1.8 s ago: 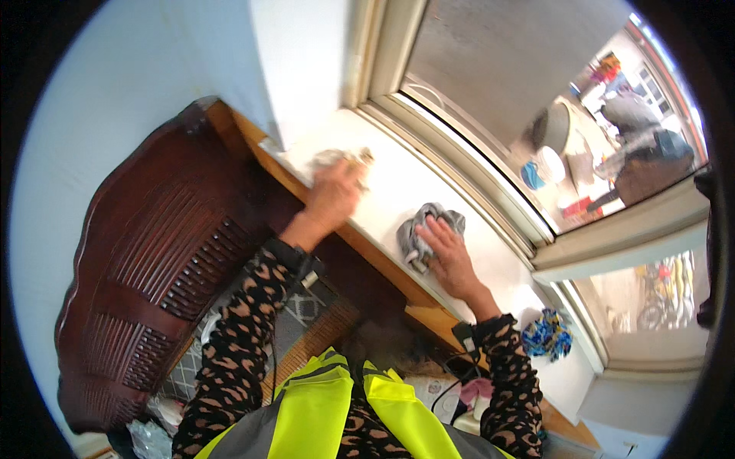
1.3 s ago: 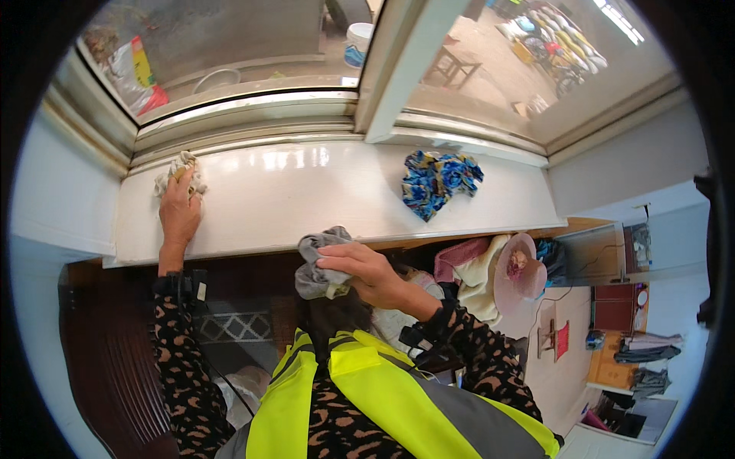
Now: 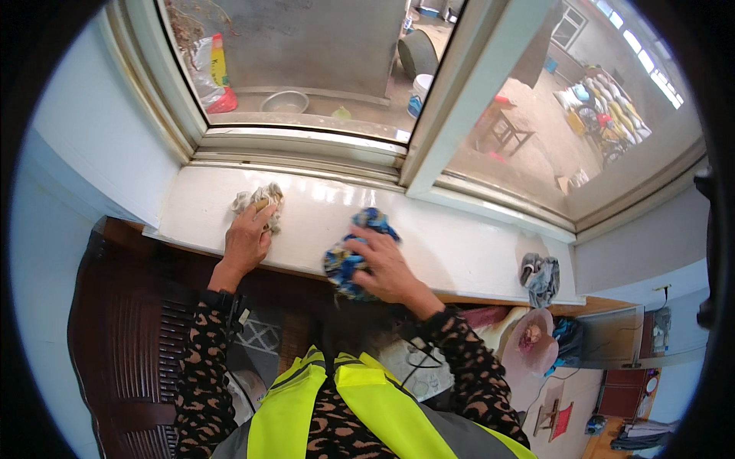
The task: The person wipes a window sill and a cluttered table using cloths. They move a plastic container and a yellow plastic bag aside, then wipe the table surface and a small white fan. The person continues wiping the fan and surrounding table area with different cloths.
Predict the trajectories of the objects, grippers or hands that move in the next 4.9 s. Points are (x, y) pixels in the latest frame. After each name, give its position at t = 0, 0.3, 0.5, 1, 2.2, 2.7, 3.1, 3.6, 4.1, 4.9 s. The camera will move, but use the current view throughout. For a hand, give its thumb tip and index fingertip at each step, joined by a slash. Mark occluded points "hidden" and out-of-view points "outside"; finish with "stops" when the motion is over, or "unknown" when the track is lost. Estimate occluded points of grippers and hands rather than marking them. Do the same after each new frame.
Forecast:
off-white rag: (261, 204) (243, 209) (242, 210) (245, 207) (243, 207) (242, 209) stops
blue patterned cloth: (358, 252) (385, 226) (327, 226) (415, 279) (486, 246) hidden hidden (477, 77) (430, 174) (498, 233)
left hand: (264, 232)/(273, 205) (250, 234)/(255, 208) (253, 235)/(257, 209) (257, 233)/(259, 207) (253, 231)/(255, 205) (255, 232)/(256, 207) (252, 238)/(253, 211) (247, 239)/(251, 211) (242, 233)/(246, 207) (237, 234)/(244, 208)
right hand: (360, 273)/(350, 247) (385, 225)/(380, 205) (330, 229)/(320, 214) (423, 272)/(417, 256) (531, 203)/(521, 195) unknown

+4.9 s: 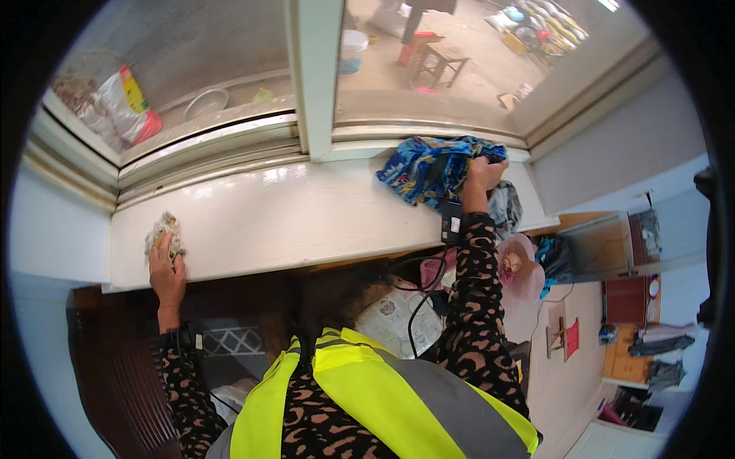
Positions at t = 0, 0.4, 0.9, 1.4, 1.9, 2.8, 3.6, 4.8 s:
off-white rag: (165, 236) (157, 243) (140, 272) (134, 277) (176, 271) (231, 227) (362, 363) outside
blue patterned cloth: (436, 169) (395, 177) (243, 243) (208, 247) (305, 245) (382, 329) (433, 415) outside
left hand: (174, 257)/(169, 231) (179, 255)/(172, 230) (188, 264)/(176, 239) (180, 282)/(170, 258) (186, 277)/(182, 251) (218, 224)/(227, 201) (329, 317)/(340, 299) outside
right hand: (485, 158)/(507, 156) (431, 154)/(457, 147) (229, 219)/(220, 186) (183, 230)/(163, 216) (304, 213)/(288, 193) (423, 305)/(423, 296) (444, 401)/(432, 394) outside

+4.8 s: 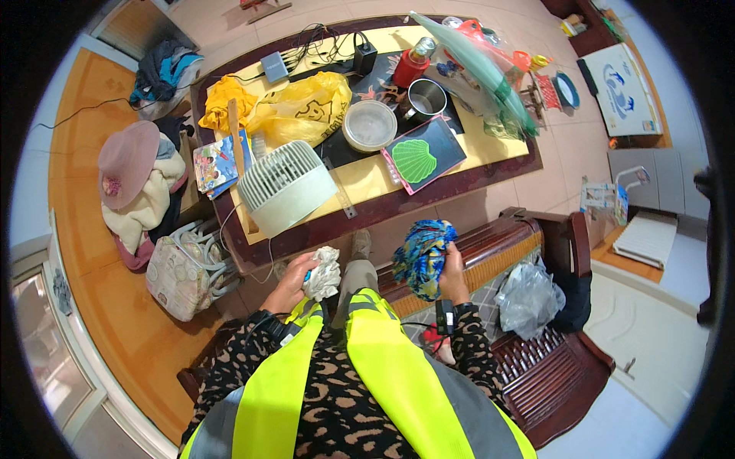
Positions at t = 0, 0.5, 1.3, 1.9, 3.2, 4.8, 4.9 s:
off-white rag: (323, 273) (369, 209) (371, 180) stops
blue patterned cloth: (421, 256) (495, 183) (480, 172) stops
translucent lidded plastic container: (370, 125) (370, 125) (370, 125) (368, 127) (90, 229) (47, 262) (47, 262)
left hand: (319, 262)/(328, 253) (367, 199)/(365, 194) (368, 174)/(358, 174) (359, 146)/(356, 149) (89, 241)/(99, 243) (66, 281)/(64, 277) (70, 282)/(66, 278)
right hand: (442, 238)/(431, 231) (514, 168)/(515, 164) (392, 121)/(399, 113) (390, 113)/(385, 116) (104, 168)/(110, 172) (65, 270)/(65, 263) (70, 275)/(68, 270)

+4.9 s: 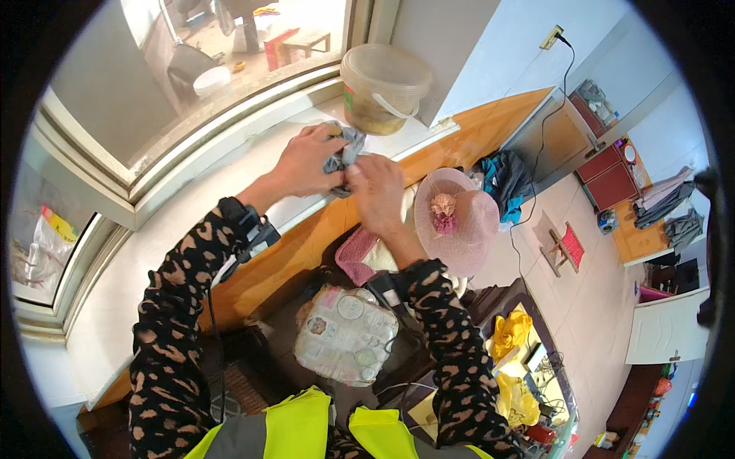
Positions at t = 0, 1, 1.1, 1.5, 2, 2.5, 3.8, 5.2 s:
grey cloth: (343, 155) (279, 211) (265, 216) (273, 150) (212, 160) (395, 368) outside outside
translucent lidded plastic container: (384, 88) (362, 92) (369, 89) (360, 89) stops
left hand: (342, 159)/(342, 138) (253, 231)/(264, 217) (237, 236)/(248, 222) (257, 155)/(264, 134) (201, 165)/(202, 143) (347, 382)/(366, 351) outside outside
right hand: (359, 167)/(365, 155) (335, 160)/(349, 127) (342, 153)/(359, 124) (293, 296)/(295, 285) (420, 452)/(424, 440) outside outside outside/(529, 449)

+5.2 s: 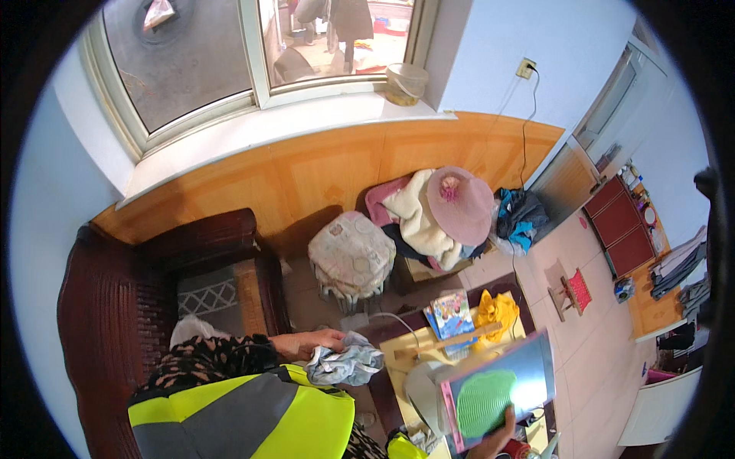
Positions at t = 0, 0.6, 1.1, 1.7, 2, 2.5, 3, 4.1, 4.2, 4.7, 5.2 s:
off-white rag: (423, 439) (423, 439) (423, 439) (423, 439) (423, 439) (423, 439) (427, 439) (458, 446) stops
grey cloth: (345, 361) (249, 279) (249, 283) (268, 268) (290, 268) (333, 340) (357, 398) (340, 385) (335, 384) (341, 385) (318, 381)
pink-framed writing tablet with green mesh piece: (497, 391) (346, 111) (345, 106) stops
left hand: (345, 352)/(357, 354) (239, 269)/(249, 264) (239, 275)/(247, 270) (258, 256)/(271, 255) (287, 249)/(302, 259) (336, 324)/(345, 324) (355, 391)/(367, 386) (338, 378)/(346, 376) (336, 377)/(342, 375) (341, 376)/(348, 375) (316, 373)/(323, 371)
right hand: (505, 411)/(498, 398) (372, 122)/(371, 121) (372, 118)/(366, 129) (353, 223)/(346, 227) (347, 332)/(347, 338) (389, 453)/outside (418, 444)/(438, 446) (494, 406)/(516, 402) (498, 404)/(508, 401) (495, 398)/(508, 389) (469, 370)/(476, 363)

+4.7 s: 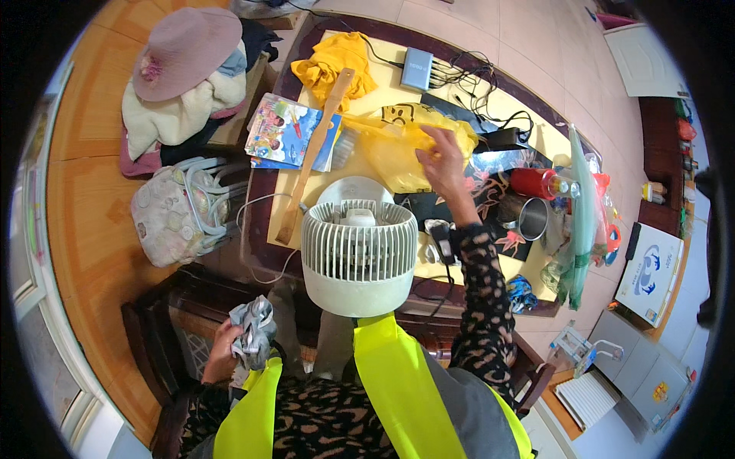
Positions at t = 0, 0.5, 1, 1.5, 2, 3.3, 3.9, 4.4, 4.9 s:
grey cloth: (254, 330) (249, 340) (250, 327) (253, 331) (249, 341) (242, 325) (249, 323) (233, 308) (233, 312)
yellow plastic bag: (411, 145) (425, 142) (428, 153) (427, 154) (441, 148) (421, 167) (425, 168) (453, 169) (499, 100)
left hand: (241, 328)/(249, 314) (238, 339)/(243, 327) (240, 324)/(246, 311) (241, 328)/(246, 314) (241, 336)/(247, 323) (231, 323)/(236, 310) (238, 321)/(242, 307) (222, 306)/(228, 294) (222, 310)/(228, 299)
right hand: (421, 153)/(425, 130) (371, 144)/(370, 130) (455, 166)/(457, 157) (446, 193)/(475, 131) (470, 154)/(471, 135) (423, 146)/(431, 131) (453, 131)/(450, 133) (512, 105)/(500, 107) (593, 32)/(579, 31)

